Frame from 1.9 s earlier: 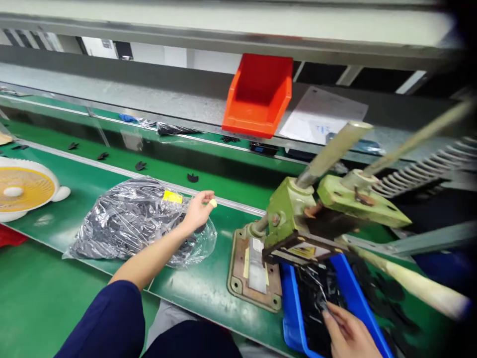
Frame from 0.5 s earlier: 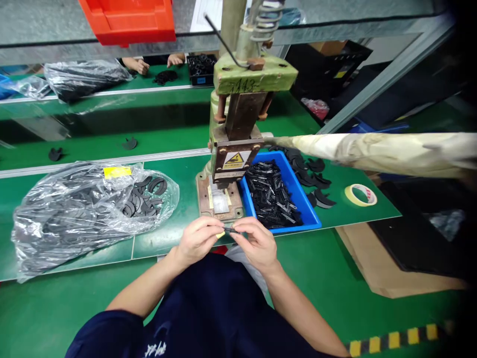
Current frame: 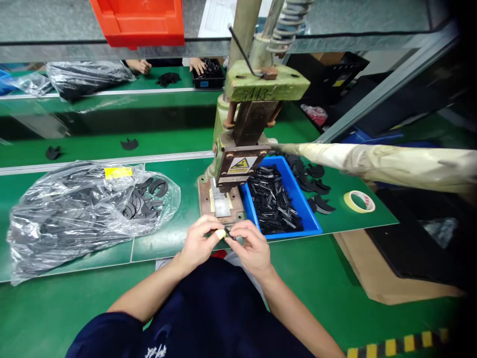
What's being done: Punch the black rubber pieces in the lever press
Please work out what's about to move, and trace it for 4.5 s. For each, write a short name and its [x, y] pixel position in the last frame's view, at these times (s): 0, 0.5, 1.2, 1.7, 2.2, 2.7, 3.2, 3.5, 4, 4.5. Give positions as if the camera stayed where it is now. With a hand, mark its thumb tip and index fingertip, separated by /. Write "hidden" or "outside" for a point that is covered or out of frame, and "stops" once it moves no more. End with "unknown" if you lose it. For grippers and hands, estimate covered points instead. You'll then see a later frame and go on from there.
tape-wrapped press lever: [380, 163] [380, 163] [380, 163] [380, 163] [380, 163] [322, 205] [287, 204] [284, 201] stops
thin black plastic strip: [227, 233] [226, 221] [217, 193] [220, 193] [222, 193] [222, 192] [220, 194] hidden hidden hidden
left hand: [224, 231]/[225, 230] [230, 231]/[226, 222] [212, 196]/[215, 194] [212, 197]/[217, 196] [209, 200]/[218, 197] [208, 201]/[217, 197] [198, 202]/[206, 197] [154, 197]/[158, 194] [152, 190]/[155, 187] [151, 191]/[150, 185]
right hand: [229, 238]/[230, 236] [227, 231]/[220, 223] [245, 227]/[240, 224] [250, 225]/[244, 222] [308, 200]/[324, 176] [391, 277]/[327, 239] [292, 251]/[287, 246] [290, 252]/[286, 248] [288, 250]/[287, 249] [285, 250]/[286, 247]

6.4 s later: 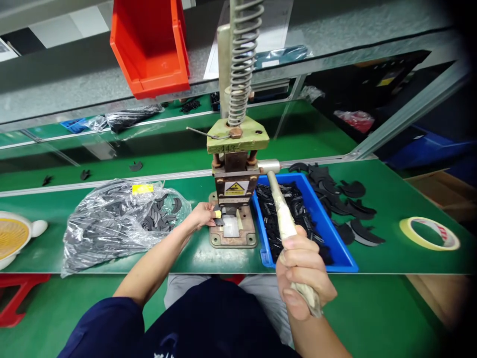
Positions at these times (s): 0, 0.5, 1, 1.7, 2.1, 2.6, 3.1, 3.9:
black crescent rubber piece: hidden hidden hidden hidden [175, 203] [184, 206] [191, 205] [198, 208]

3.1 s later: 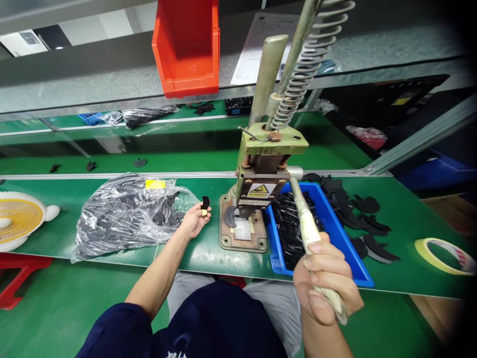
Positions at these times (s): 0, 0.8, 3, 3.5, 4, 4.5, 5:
tape-wrapped press lever: [312, 236] [311, 236] [309, 233] [318, 235] [388, 231] [426, 209] [421, 202]
black crescent rubber piece: [229, 216] [229, 216] hidden [233, 222] [234, 222] [233, 220] [225, 231]
black crescent rubber piece: [205, 203] [212, 207] [234, 215] [235, 214] [233, 212] [233, 212] [226, 223]
left hand: [208, 213]/[208, 203] [216, 209]/[211, 208] [235, 219]/[236, 213] [236, 217]/[231, 214] [236, 217]/[231, 216] [235, 215]/[229, 214] [226, 231]/[222, 227]
right hand: [308, 286]/[311, 285] [310, 287]/[310, 283] [300, 287]/[309, 282] [319, 290]/[321, 287] [372, 239]/[389, 243] [374, 194]/[403, 200] [260, 228]/[255, 229]

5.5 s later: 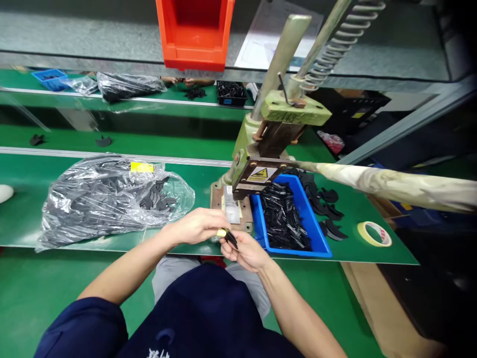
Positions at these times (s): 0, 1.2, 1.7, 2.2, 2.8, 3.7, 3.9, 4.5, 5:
thin black plastic strip: [230, 240] [236, 246] [243, 251] [230, 231] [230, 228] hidden hidden hidden hidden
black crescent rubber piece: [231, 239] [240, 233] [246, 238] [233, 233] [231, 232] [143, 145] stops
black crescent rubber piece: [232, 242] [240, 246] [246, 251] [233, 230] [230, 223] [142, 143] stops
left hand: [227, 235]/[231, 237] [231, 239]/[231, 239] [234, 242]/[235, 225] [220, 229]/[223, 229] [213, 230]/[222, 230] [144, 137]/[144, 139] [154, 144]/[154, 146] [202, 202]/[201, 200] [243, 237]/[246, 232]
right hand: [226, 238]/[222, 242] [233, 242]/[226, 250] [240, 249]/[230, 259] [241, 235]/[235, 229] [244, 234]/[238, 227] unknown

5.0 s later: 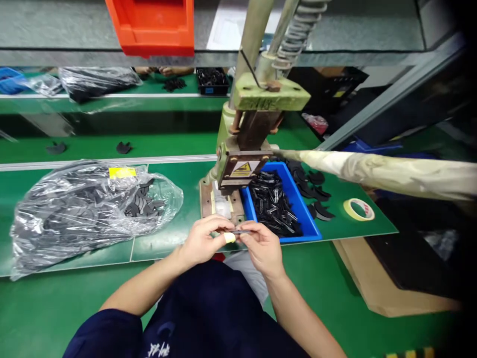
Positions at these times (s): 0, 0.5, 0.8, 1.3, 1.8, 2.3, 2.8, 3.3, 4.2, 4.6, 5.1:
tape-wrapped press lever: [380, 170] [380, 170] [380, 170] [380, 170] [380, 170] [378, 185] [289, 209] [285, 208] stops
thin black plastic strip: [237, 231] [232, 239] [231, 238] [222, 217] [220, 198] [223, 195] [222, 199] hidden hidden hidden hidden
left hand: [232, 236]/[235, 230] [225, 239]/[227, 239] [222, 239]/[226, 240] [216, 218]/[218, 219] [210, 201]/[218, 202] [209, 202]/[220, 200] [209, 205]/[220, 202] [153, 207]/[156, 204] [149, 225]/[152, 215] [157, 205]/[158, 191] [163, 213]/[167, 205]
right hand: [241, 234]/[240, 229] [233, 243]/[234, 238] [230, 242]/[232, 237] [239, 230]/[238, 223] [274, 220]/[272, 215] unknown

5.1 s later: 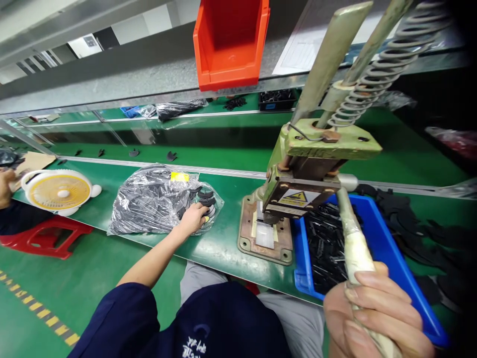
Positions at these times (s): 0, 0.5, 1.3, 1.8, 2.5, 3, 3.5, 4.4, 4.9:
black crescent rubber piece: hidden [210, 210] [236, 217] [254, 224] [252, 224] [252, 224] [252, 219] stops
black crescent rubber piece: hidden hidden hidden hidden hidden hidden hidden [210, 212] [248, 218]
left hand: [204, 217]/[209, 211] [210, 217]/[207, 213] [245, 215]/[235, 213] [265, 220]/[252, 216] [257, 221]/[254, 218] [257, 220]/[252, 217] [205, 208]/[207, 206] [209, 214]/[209, 205] [246, 213]/[239, 205]

